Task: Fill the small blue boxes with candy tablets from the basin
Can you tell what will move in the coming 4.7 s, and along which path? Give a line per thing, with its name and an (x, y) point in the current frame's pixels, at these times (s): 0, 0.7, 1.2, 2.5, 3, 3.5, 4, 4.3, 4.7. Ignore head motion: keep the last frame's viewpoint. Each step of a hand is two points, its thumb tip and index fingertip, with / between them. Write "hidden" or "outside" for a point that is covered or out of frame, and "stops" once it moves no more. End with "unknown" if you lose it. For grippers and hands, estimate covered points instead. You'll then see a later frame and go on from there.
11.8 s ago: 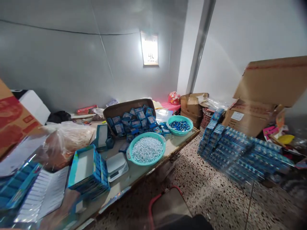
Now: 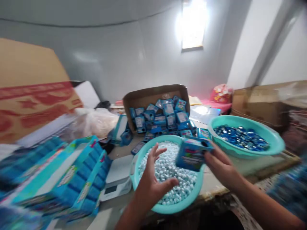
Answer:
small blue candy box: (193, 155) (152, 142) (152, 144) (155, 147) stops
handful of candy tablets: hidden hidden hidden (164, 135) (165, 138) (157, 128) (160, 134) (163, 135) (162, 137)
left hand: (176, 180)/(158, 149) (154, 144)/(150, 141) (154, 145)/(150, 141) (157, 149)/(155, 143) (157, 150)/(155, 143) (158, 151)/(156, 143) stops
right hand: (198, 150)/(190, 140) (163, 170)/(156, 156) (169, 164)/(163, 154) (166, 145)/(163, 139) (166, 149)/(163, 141) (148, 136)/(156, 133) (155, 122)/(166, 129) (159, 123)/(169, 130) (159, 124)/(167, 132)

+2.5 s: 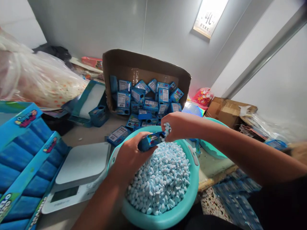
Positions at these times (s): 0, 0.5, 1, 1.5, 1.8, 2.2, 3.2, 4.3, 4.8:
handful of candy tablets: (167, 128) (167, 132) (167, 120) (168, 128) (170, 130) (168, 132) (168, 134) (168, 135) (171, 134)
right hand: (168, 141)/(164, 132) (167, 146)/(163, 135) (152, 128)/(162, 125) (168, 111)/(174, 122) (172, 112)/(176, 124) (170, 114)/(173, 126) (169, 118)/(174, 129) (170, 118)/(171, 130) (176, 115)/(170, 129)

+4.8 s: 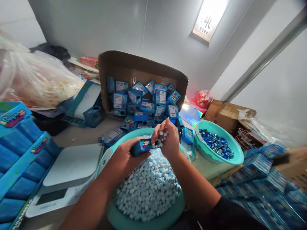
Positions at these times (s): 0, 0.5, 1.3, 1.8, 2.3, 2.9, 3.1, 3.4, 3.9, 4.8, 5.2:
small blue candy box: (143, 146) (144, 146) (146, 146) (145, 144) (145, 143) (143, 142) (143, 141) (145, 143) (141, 141) (140, 143) (131, 140)
left hand: (151, 152)/(150, 140) (150, 151)/(149, 140) (148, 152)/(147, 140) (147, 149)/(144, 140) (147, 150)/(145, 139) (148, 150)/(145, 138) (148, 149)/(144, 138) (149, 152)/(145, 139) (148, 146)/(143, 139) (150, 148)/(139, 134) (138, 142)/(126, 133)
right hand: (167, 118)/(162, 132) (169, 116)/(162, 132) (156, 126)/(155, 138) (155, 130)/(152, 142) (157, 123)/(139, 135) (145, 133)/(138, 132) (145, 133)/(140, 131) (145, 139)/(139, 134) (152, 138)/(147, 131) (144, 132)/(146, 133) (155, 135)/(156, 138)

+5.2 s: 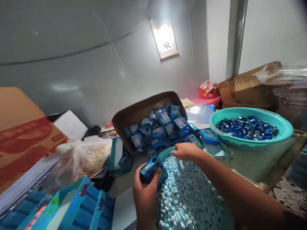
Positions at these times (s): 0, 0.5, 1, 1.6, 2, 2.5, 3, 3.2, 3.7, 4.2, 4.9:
small blue candy box: (153, 169) (152, 170) (156, 170) (160, 174) (159, 174) (158, 176) (162, 174) (165, 175) (162, 174) (161, 175) (152, 173)
handful of candy tablets: hidden hidden (170, 160) (159, 153) (159, 159) (158, 162) (158, 163) (157, 165) (157, 160) hidden hidden
left hand: (157, 169)/(147, 165) (158, 169)/(148, 165) (163, 173)/(154, 166) (165, 176)/(160, 166) (165, 177)/(158, 165) (166, 177)/(158, 165) (167, 178)/(161, 165) (169, 179)/(164, 166) (167, 177)/(161, 165) (165, 177)/(158, 164) (157, 174)/(151, 165)
right hand: (172, 154)/(175, 156) (176, 174)/(176, 170) (168, 170)/(171, 171) (153, 148)/(155, 149) (155, 151)/(156, 151) (156, 154)/(157, 153) (150, 149)/(161, 157) (151, 146)/(160, 160) (154, 144)/(167, 159) (156, 146)/(155, 169) (155, 157)/(144, 155)

